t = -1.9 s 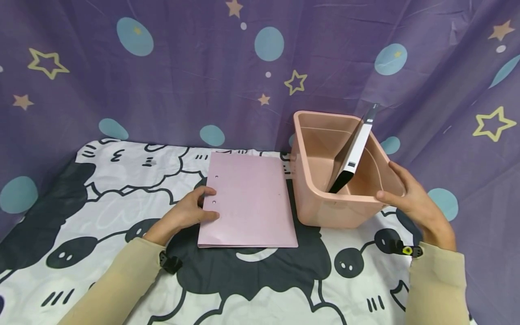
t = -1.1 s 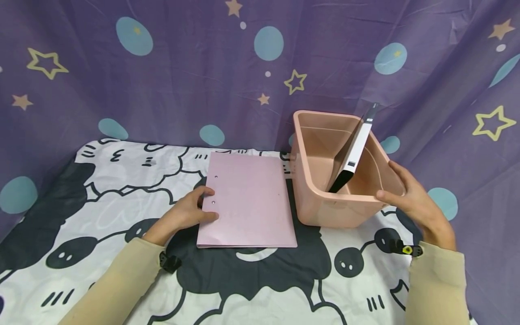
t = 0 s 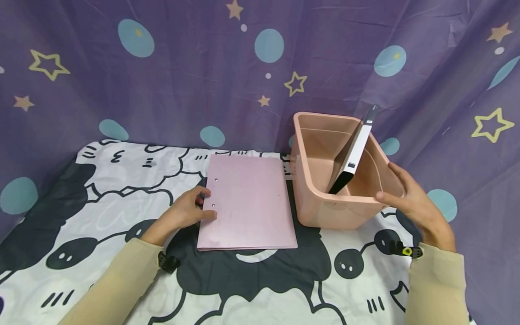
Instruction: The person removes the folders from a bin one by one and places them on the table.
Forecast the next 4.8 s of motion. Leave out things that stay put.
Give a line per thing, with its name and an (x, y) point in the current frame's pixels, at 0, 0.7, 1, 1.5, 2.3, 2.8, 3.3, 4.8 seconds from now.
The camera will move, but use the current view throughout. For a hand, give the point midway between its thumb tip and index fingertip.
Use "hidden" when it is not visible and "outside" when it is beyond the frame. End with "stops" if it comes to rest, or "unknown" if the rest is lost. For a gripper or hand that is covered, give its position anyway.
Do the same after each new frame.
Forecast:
left hand: (207, 203) (210, 202) (214, 203) (225, 208) (256, 208) (273, 207) (286, 202) (322, 180)

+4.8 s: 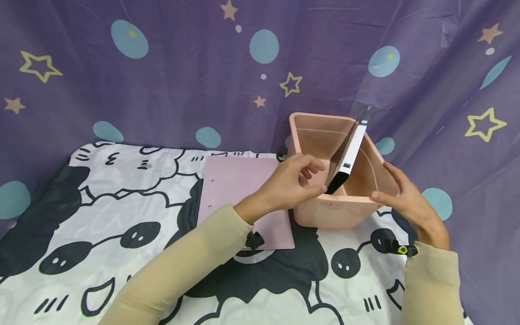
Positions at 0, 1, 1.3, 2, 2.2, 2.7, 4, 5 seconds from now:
black folder with white spine label: (347, 158) (350, 152) (349, 151) (335, 152) (333, 151) stops
left hand: (318, 180) (350, 175) (349, 175) (330, 167) (324, 164) (332, 159) (332, 146) (326, 141)

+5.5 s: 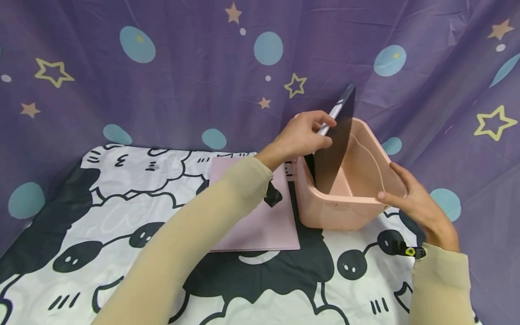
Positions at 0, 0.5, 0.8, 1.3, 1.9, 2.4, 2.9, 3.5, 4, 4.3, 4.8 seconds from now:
black folder with white spine label: (332, 144) (324, 141) (321, 141) (318, 143) (318, 140) (318, 142) (316, 142) (315, 139) (310, 137) (306, 136) (299, 135)
left hand: (325, 133) (311, 129) (304, 132) (302, 134) (299, 131) (293, 130) (295, 132) (291, 130) (284, 131) (279, 131) (266, 131)

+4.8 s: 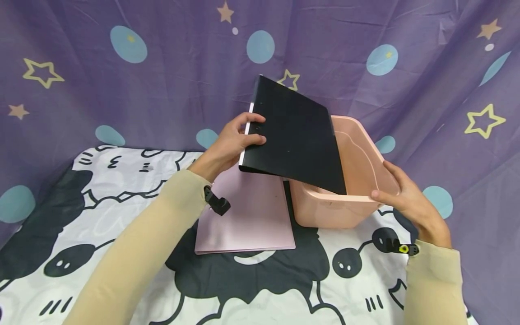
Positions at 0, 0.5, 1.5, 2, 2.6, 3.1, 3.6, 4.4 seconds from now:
black folder with white spine label: (292, 135) (284, 139) (258, 154) (246, 160) (227, 166) (212, 171) (197, 176) (176, 187)
left hand: (259, 131) (245, 137) (215, 158) (201, 164) (181, 172) (168, 179) (152, 183) (132, 194)

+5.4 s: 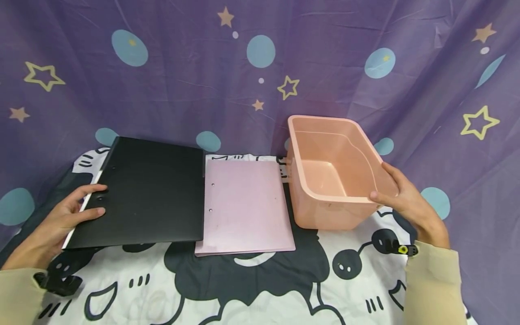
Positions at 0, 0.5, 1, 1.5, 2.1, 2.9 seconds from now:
black folder with white spine label: (148, 191) (143, 195) (144, 197) (146, 201) stops
left hand: (100, 199) (94, 199) (99, 201) (105, 201) (105, 209) (104, 212)

